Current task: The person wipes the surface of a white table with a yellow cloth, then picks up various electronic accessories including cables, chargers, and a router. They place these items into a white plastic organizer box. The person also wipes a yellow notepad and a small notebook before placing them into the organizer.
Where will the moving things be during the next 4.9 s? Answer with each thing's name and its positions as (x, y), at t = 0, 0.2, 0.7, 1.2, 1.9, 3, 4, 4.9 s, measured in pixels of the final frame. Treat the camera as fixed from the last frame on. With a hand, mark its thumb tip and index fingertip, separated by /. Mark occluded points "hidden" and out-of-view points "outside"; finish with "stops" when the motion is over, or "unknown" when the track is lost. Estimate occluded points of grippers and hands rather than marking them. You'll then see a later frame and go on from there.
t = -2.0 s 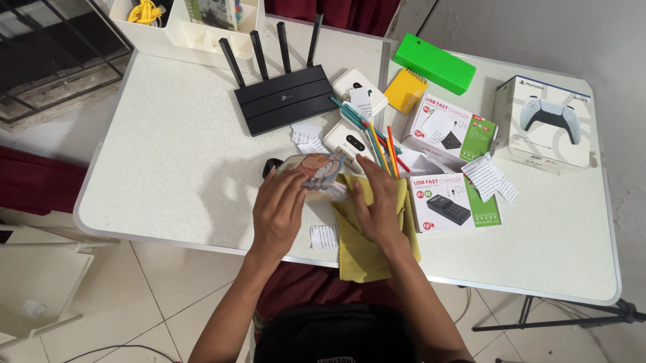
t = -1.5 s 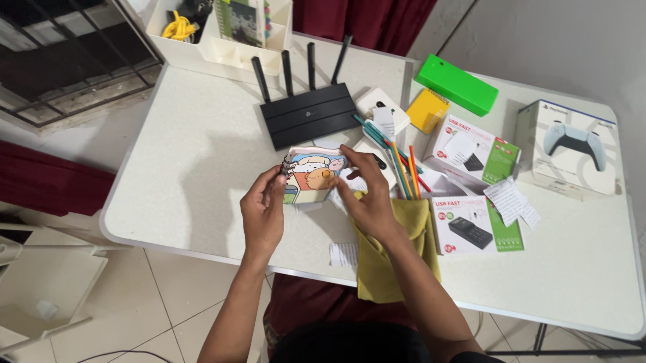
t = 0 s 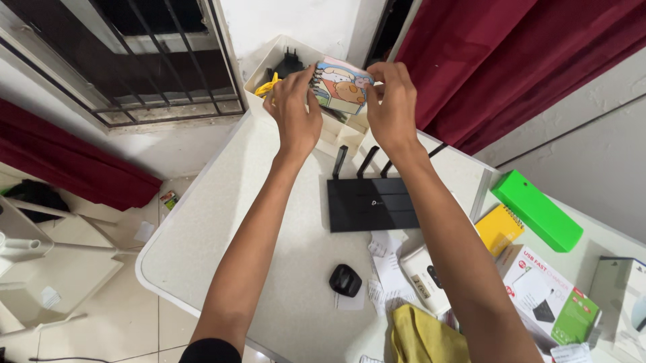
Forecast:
cartoon spiral notebook: (340, 87) (341, 91) (339, 98) (341, 100) (343, 101) (342, 110) stops
yellow spiral notepad: (498, 230) (498, 230) (498, 230) (498, 230) (498, 230) (498, 230) (513, 230) (478, 275)
left hand: (309, 96)/(312, 68) (310, 97)/(317, 70) (309, 107)/(315, 80) (321, 113)/(337, 88) (331, 109)/(339, 91) (488, 238)/(485, 221) (514, 256)/(499, 229) (461, 310)/(468, 287)
right hand: (368, 85)/(368, 72) (364, 89)/(368, 78) (359, 94)/(362, 89) (360, 97)/(364, 93) (384, 98)/(384, 97) (507, 242)/(507, 232) (521, 263)/(530, 248) (502, 283)/(501, 274)

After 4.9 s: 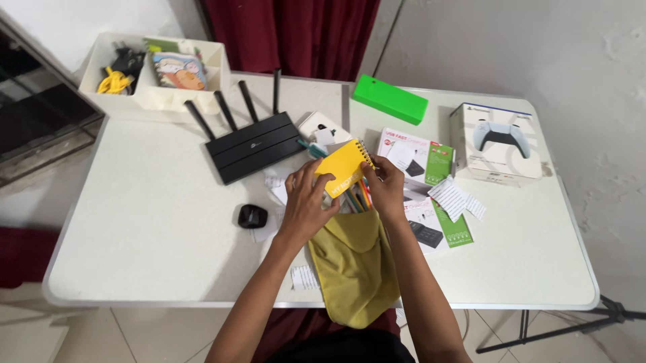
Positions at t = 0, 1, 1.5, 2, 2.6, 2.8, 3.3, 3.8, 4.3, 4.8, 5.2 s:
yellow spiral notepad: (343, 167) (300, 202) (293, 214) (287, 209) (299, 223) (303, 225) (305, 224) (309, 225) stops
yellow cloth: (353, 266) (349, 259) (352, 258) (352, 255) (351, 254) (354, 250) (357, 247) stops
left hand: (336, 199)/(330, 176) (300, 231)/(288, 201) (296, 242)/(278, 214) (291, 240)/(274, 211) (303, 251)/(290, 226) (310, 262)/(291, 230) (307, 258)/(294, 229) (303, 256)/(299, 231) stops
right hand: (364, 166)/(366, 161) (331, 223)/(335, 202) (319, 243)/(328, 218) (340, 233)/(341, 221) (364, 234)/(349, 220) (341, 247)/(325, 235) (328, 252)/(328, 237) (329, 234)/(331, 224) (318, 249)/(317, 236) (324, 229)/(322, 219) (316, 241)/(311, 229)

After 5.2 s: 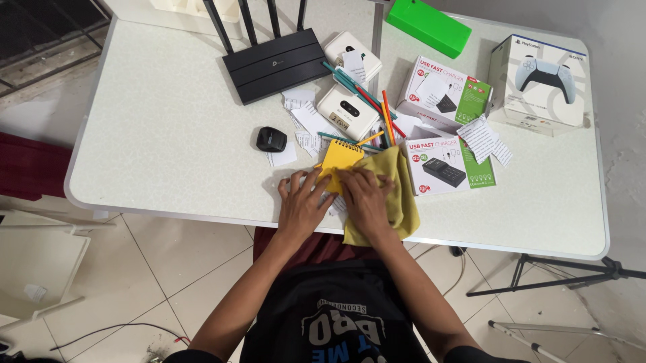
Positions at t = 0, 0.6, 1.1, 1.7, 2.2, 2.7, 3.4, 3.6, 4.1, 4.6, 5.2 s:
yellow spiral notepad: (339, 165) (340, 166) (338, 163) (341, 165) (340, 161) (342, 162) (344, 157) stops
left hand: (334, 198)/(327, 177) (328, 194)/(325, 179) (326, 192)/(323, 177) (330, 193)/(327, 181) (327, 190)/(323, 183) (333, 191)/(329, 180) (332, 184)/(330, 174) stops
right hand: (344, 185)/(341, 172) (341, 171)/(343, 158) (336, 188)/(331, 171) (342, 168)/(344, 152) (336, 185)/(336, 168) (344, 168)/(346, 152) (344, 162)/(346, 147) (345, 156)/(348, 141) (339, 180)/(335, 165) (342, 164)/(341, 148) (338, 182)/(332, 165)

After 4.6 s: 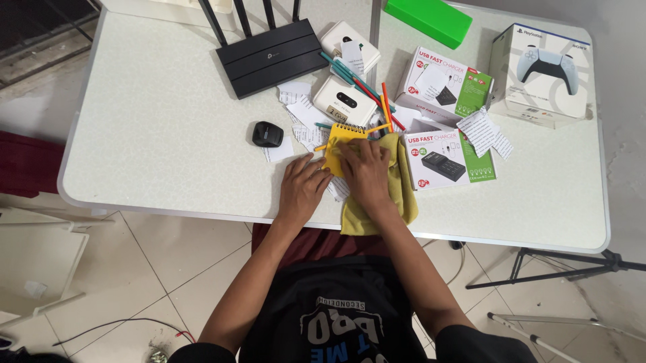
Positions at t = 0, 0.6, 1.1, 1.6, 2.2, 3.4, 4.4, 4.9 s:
right hand: (342, 159)/(340, 143) (338, 177)/(331, 160) (348, 171)/(344, 155) (342, 156)/(339, 135) (341, 185)/(331, 163) (338, 176)/(332, 149) (349, 176)/(347, 153) (342, 164)/(355, 139)

